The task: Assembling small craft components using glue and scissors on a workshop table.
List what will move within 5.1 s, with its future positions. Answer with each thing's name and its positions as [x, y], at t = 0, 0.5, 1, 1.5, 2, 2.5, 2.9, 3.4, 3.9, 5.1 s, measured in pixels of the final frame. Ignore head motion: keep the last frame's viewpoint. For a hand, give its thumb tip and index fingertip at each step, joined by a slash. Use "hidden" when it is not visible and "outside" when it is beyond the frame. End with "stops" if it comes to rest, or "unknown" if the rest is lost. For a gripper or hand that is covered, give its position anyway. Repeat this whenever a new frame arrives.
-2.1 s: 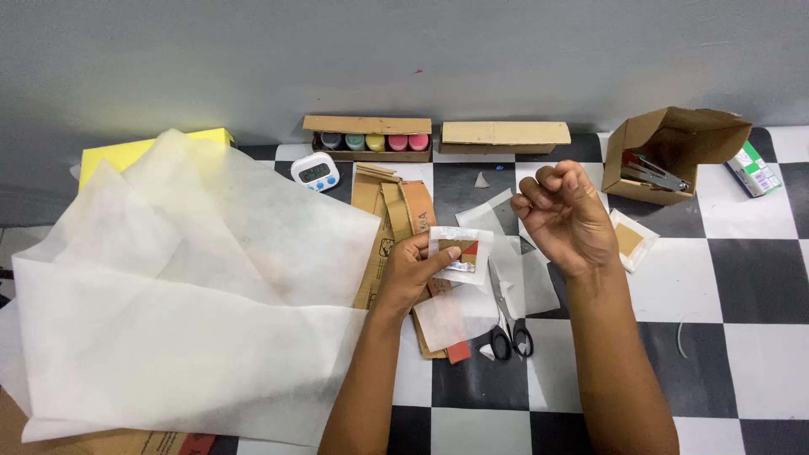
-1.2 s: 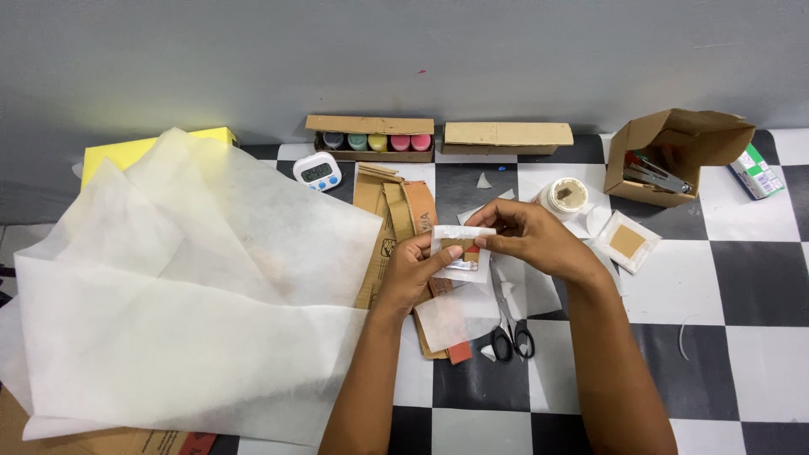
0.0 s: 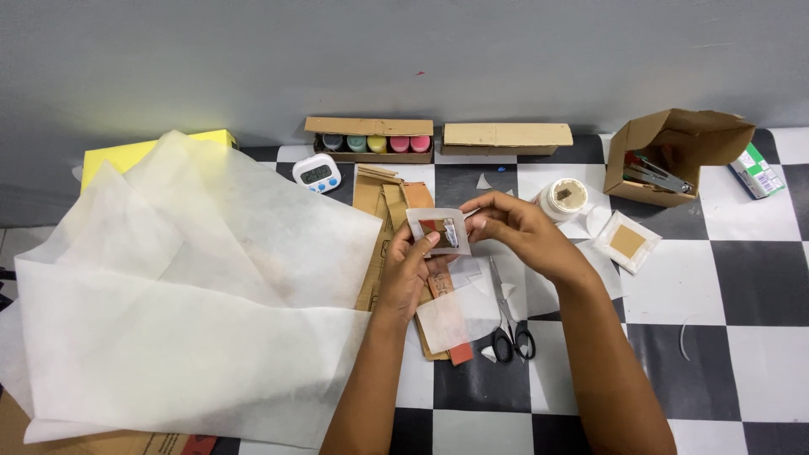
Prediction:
left hand: [438, 235]/[435, 219] [445, 229]/[444, 228] [451, 231]/[444, 235] [448, 229]/[442, 233] [452, 234]/[444, 232] [450, 233]/[448, 233] [439, 221]/[443, 222] [434, 224]/[439, 221] [443, 225]/[447, 226] [457, 231]/[455, 245]
right hand: [471, 222]/[459, 208] [466, 232]/[463, 222] [458, 235]/[460, 226] [465, 231]/[461, 218] [465, 226]/[465, 213] [467, 226]/[462, 207] [465, 230]/[454, 211] [461, 237]/[458, 233] [462, 233]/[462, 210] [464, 224]/[467, 221]

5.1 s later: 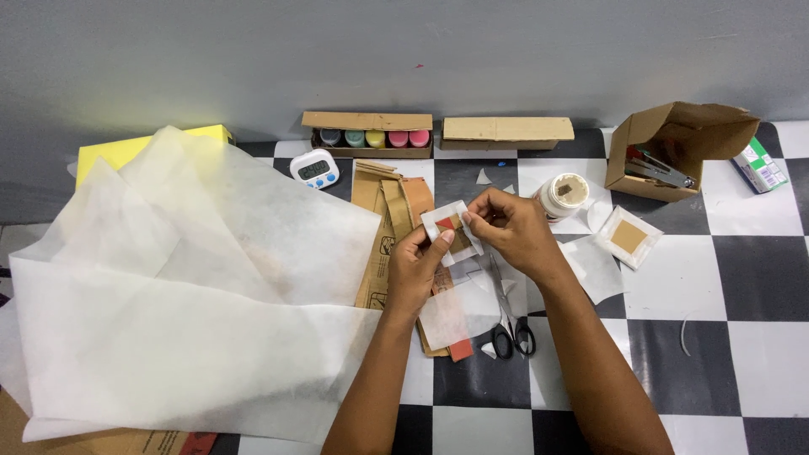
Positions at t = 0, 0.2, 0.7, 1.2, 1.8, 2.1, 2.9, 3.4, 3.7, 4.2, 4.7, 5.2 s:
left hand: [456, 228]/[454, 243] [455, 226]/[454, 239] [456, 227]/[453, 240] [450, 227]/[446, 242] [443, 220]/[445, 228] [447, 227]/[450, 233] [444, 230]/[440, 215] [441, 232]/[437, 220] [442, 233]/[445, 226] [444, 231]/[441, 221] [442, 227]/[442, 221] [449, 232]/[446, 223]
right hand: [463, 221]/[466, 218] [465, 219]/[464, 214] [464, 223]/[463, 212] [464, 232]/[458, 213] [466, 237]/[458, 201] [470, 231]/[470, 216] [466, 224]/[468, 210] [461, 226]/[461, 214] stops

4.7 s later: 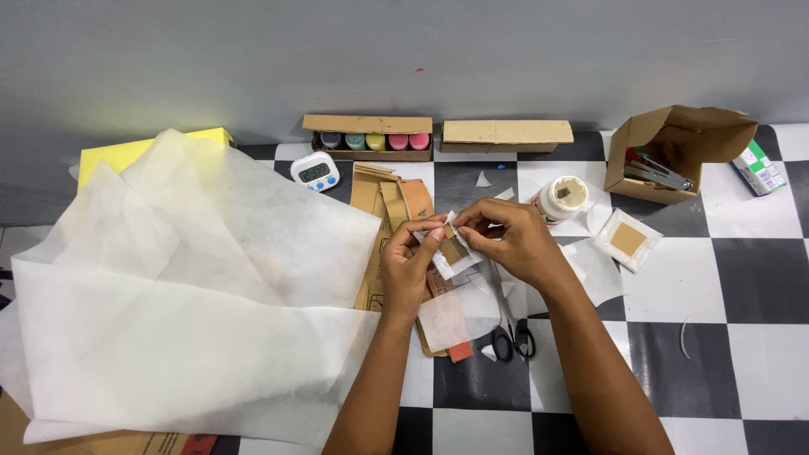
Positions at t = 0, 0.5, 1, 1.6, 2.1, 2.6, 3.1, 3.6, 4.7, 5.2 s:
cardboard square with red corner and white fabric border: [450, 248] [452, 249] [456, 258] [458, 269] [455, 269] [456, 269] [456, 277] [461, 296] [460, 304] [461, 305]
black-handled scissors: hidden hidden hidden hidden hidden [502, 306] [507, 317] [561, 303] [542, 288] [544, 288]
left hand: [441, 229]/[441, 223] [449, 234]/[445, 225] [458, 250]/[456, 241] [461, 263]/[461, 257] [466, 264]/[460, 255] [465, 260]/[459, 261] [470, 277]/[466, 273] [477, 300]/[474, 294] [477, 306]/[475, 301] [479, 308]/[475, 303]
right hand: [459, 234]/[456, 224] [459, 231]/[456, 220] [472, 243]/[460, 225] [472, 253]/[468, 252] [466, 253]/[466, 250] [504, 337]/[519, 330] [505, 348]/[509, 320] [598, 346]/[569, 293] [590, 288]/[552, 274] [595, 288]/[550, 274]

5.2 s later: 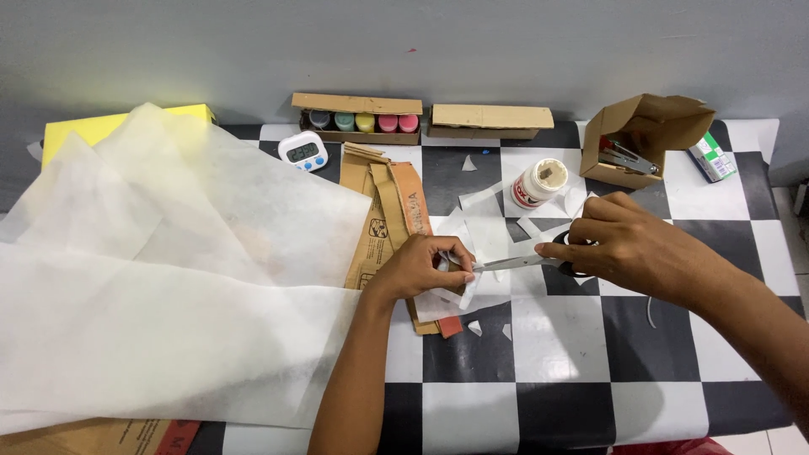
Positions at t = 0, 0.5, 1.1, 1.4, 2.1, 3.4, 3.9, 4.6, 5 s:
cardboard square with red corner and white fabric border: [455, 277] [454, 277] [455, 279] [455, 279] [455, 278] [455, 275] [458, 262] [463, 248] [467, 238]
black-handled scissors: [533, 259] [532, 258] [533, 260] [533, 260] [536, 261] [544, 247] [517, 278] hidden hidden
left hand: [473, 279]/[468, 275] [474, 280]/[468, 275] [474, 280]/[468, 277] [473, 281]/[468, 277] [475, 281]/[467, 276] [475, 277]/[467, 272] [466, 270]/[466, 239] [460, 240]/[465, 222] [446, 235]/[458, 212]
right hand: [578, 259]/[539, 245] [570, 256]/[537, 247] [571, 262]/[537, 248] [571, 260]/[537, 247] [576, 270]/[541, 247] [582, 266]/[557, 240] [539, 309]/[534, 292] [480, 256]/[481, 257] [481, 245]/[484, 248]

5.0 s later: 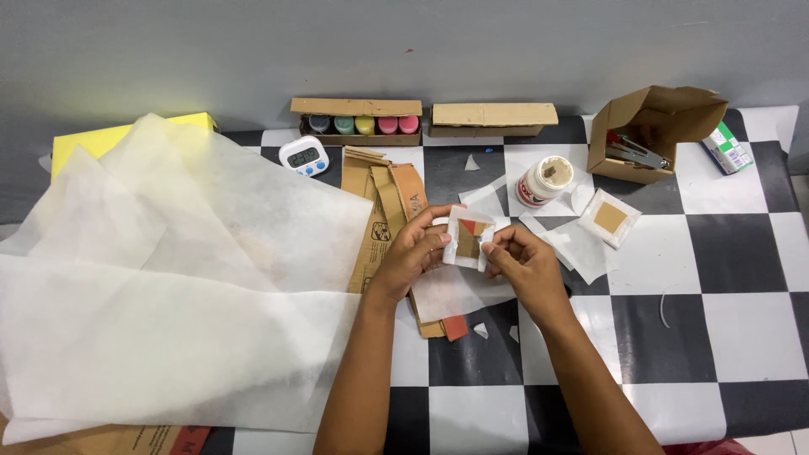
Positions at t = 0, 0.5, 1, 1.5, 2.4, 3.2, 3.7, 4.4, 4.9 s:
cardboard square with red corner and white fabric border: [469, 239] [470, 237] [469, 238] [466, 244] [472, 256] [468, 265] stops
left hand: [447, 237]/[460, 213] [452, 233]/[460, 223] [458, 230]/[461, 229] [459, 231]/[463, 231] [469, 247]/[477, 245] [474, 260]/[482, 245] [473, 260]/[473, 250] [475, 276]/[475, 254] [477, 278]/[477, 257]
right hand: [484, 246]/[487, 249] [482, 245]/[488, 248] [483, 250]/[493, 220] [478, 257]/[482, 228] [504, 237]/[496, 230] [487, 259]/[485, 238] [484, 260]/[482, 242] [482, 267]/[480, 248] [489, 264]/[484, 255]

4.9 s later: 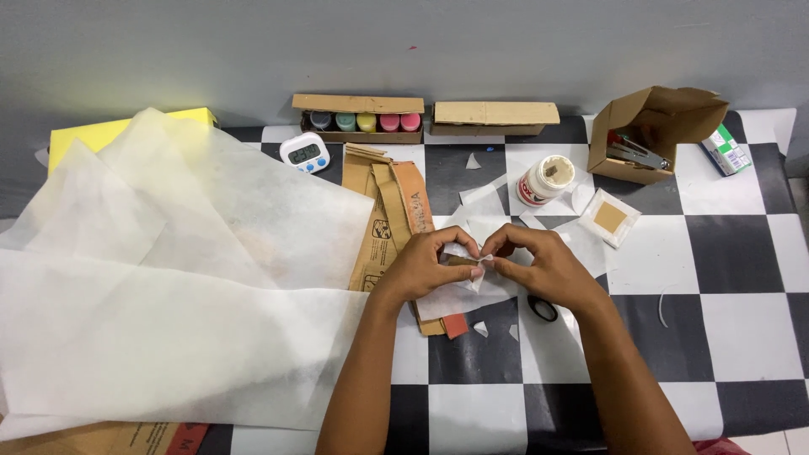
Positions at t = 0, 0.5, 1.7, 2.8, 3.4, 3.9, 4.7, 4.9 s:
cardboard square with red corner and white fabric border: [464, 267] [463, 268] [457, 267] [456, 278] stops
black-handled scissors: [536, 300] [536, 300] [558, 269] [543, 270] [544, 268] [538, 266] stops
left hand: [477, 277]/[478, 256] [478, 279]/[478, 260] [474, 273]/[468, 258] [480, 292]/[475, 277] stops
right hand: [490, 264]/[484, 255] [488, 267]/[484, 261] [575, 307]/[561, 269] [601, 285]/[557, 258] [605, 272]/[556, 253] [591, 259]/[551, 252] [586, 272]/[544, 254] [583, 267]/[542, 256]

